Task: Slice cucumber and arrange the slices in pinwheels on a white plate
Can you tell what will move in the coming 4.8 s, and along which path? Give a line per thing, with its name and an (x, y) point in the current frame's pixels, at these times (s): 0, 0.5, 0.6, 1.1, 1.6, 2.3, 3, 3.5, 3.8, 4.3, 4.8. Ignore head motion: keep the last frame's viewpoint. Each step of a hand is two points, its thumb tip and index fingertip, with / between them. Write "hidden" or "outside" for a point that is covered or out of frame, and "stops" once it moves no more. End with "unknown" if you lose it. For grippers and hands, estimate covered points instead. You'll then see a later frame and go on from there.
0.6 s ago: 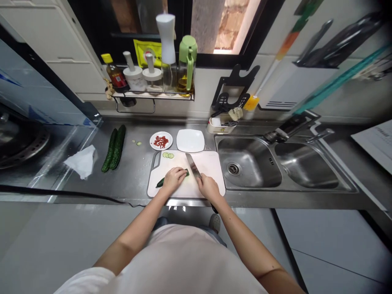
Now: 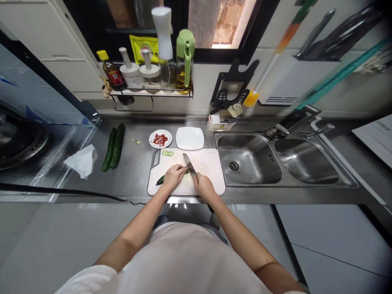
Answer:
right hand: (195, 177)/(196, 178) (195, 179)/(195, 180) (195, 180)/(195, 181) (198, 185)/(198, 187) (195, 180)/(194, 180) (194, 181)/(194, 181) (195, 181)/(193, 181) (194, 182)/(193, 181) (195, 184)/(194, 183) (194, 180)/(192, 179) (193, 180)/(191, 178)

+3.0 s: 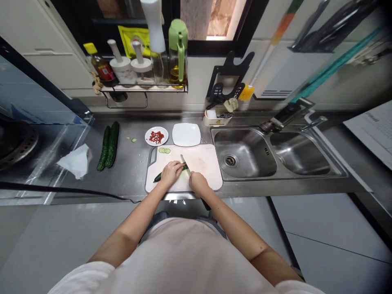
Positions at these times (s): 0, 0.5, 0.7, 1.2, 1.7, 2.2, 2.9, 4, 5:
kitchen knife with black handle: (191, 176) (191, 176) (192, 177) (189, 174) (189, 174) (191, 176) (189, 174) (189, 173) (196, 186)
right hand: (192, 177)/(191, 177) (192, 178)/(190, 177) (193, 180)/(191, 179) (191, 176)/(189, 175) (191, 176)/(189, 174) (192, 178)/(190, 177) (191, 176)/(188, 174) (190, 176)/(188, 174) (198, 189)/(196, 188)

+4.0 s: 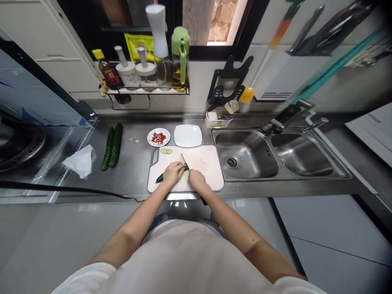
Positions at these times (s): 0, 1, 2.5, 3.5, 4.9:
kitchen knife with black handle: (190, 174) (197, 187) (206, 177) (209, 177) (209, 173)
thin cucumber slice: hidden hidden (191, 168) (173, 156) (172, 151)
left hand: (184, 168)/(186, 166) (184, 168)/(187, 166) (179, 161)/(180, 158) (173, 156)/(172, 154) (169, 153)/(172, 154)
right hand: (192, 176)/(190, 174) (199, 189)/(198, 189) (207, 178)/(202, 171) (209, 180)/(205, 173) (210, 174)/(208, 171)

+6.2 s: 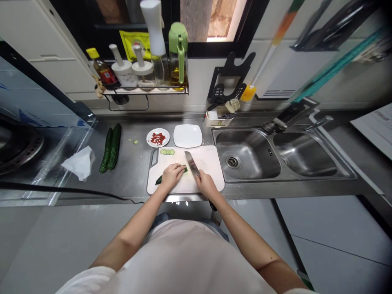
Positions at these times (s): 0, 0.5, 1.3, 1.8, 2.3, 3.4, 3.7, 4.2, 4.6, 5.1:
right hand: (197, 176)/(197, 175) (194, 176)/(194, 175) (197, 184)/(195, 183) (197, 184)/(194, 182) (194, 178)/(192, 176) (196, 185)/(193, 183) (194, 180)/(192, 178) (195, 183)/(193, 181) (192, 178)/(190, 175) (195, 183)/(192, 181)

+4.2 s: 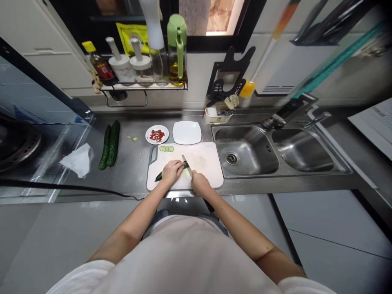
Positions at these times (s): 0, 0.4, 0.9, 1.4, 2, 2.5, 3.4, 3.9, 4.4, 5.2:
kitchen knife with black handle: (193, 176) (191, 172) (193, 175) (190, 171) (192, 174) (190, 172) (190, 171) (193, 177) (190, 172) (197, 184)
right hand: (195, 179)/(192, 177) (192, 174)/(189, 171) (195, 179)/(192, 177) (192, 173)/(189, 169) (193, 179)/(191, 175) (192, 175)/(189, 171) (192, 174)/(189, 171) (195, 182)/(193, 180) (192, 174)/(189, 171) (199, 186)/(197, 184)

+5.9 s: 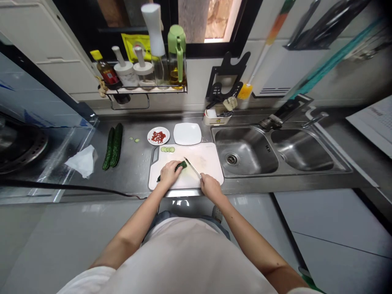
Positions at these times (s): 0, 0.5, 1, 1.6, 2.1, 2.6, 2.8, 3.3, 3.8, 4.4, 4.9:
kitchen knife with black handle: (200, 176) (204, 172) (205, 174) (211, 172) (210, 172) (209, 172) (209, 169) (204, 167) (196, 171) (194, 171) (194, 174)
thin cucumber slice: (189, 163) (189, 167) (190, 169) (176, 153) (175, 149) stops
left hand: (181, 167)/(182, 163) (175, 158)/(176, 156) (189, 168)/(189, 167) (172, 153)/(173, 152) (173, 149)/(174, 148) (175, 151)/(176, 150) (181, 157)/(181, 156) (185, 165)/(184, 163) stops
right hand: (202, 180)/(200, 178) (204, 174)/(200, 168) (204, 176)/(200, 170) (211, 174)/(208, 169) (211, 175)/(207, 169) (211, 174)/(208, 169) (210, 171)/(208, 168) (204, 168)/(202, 170) (196, 171)/(196, 171) (194, 172)/(193, 171) (196, 176)/(194, 175)

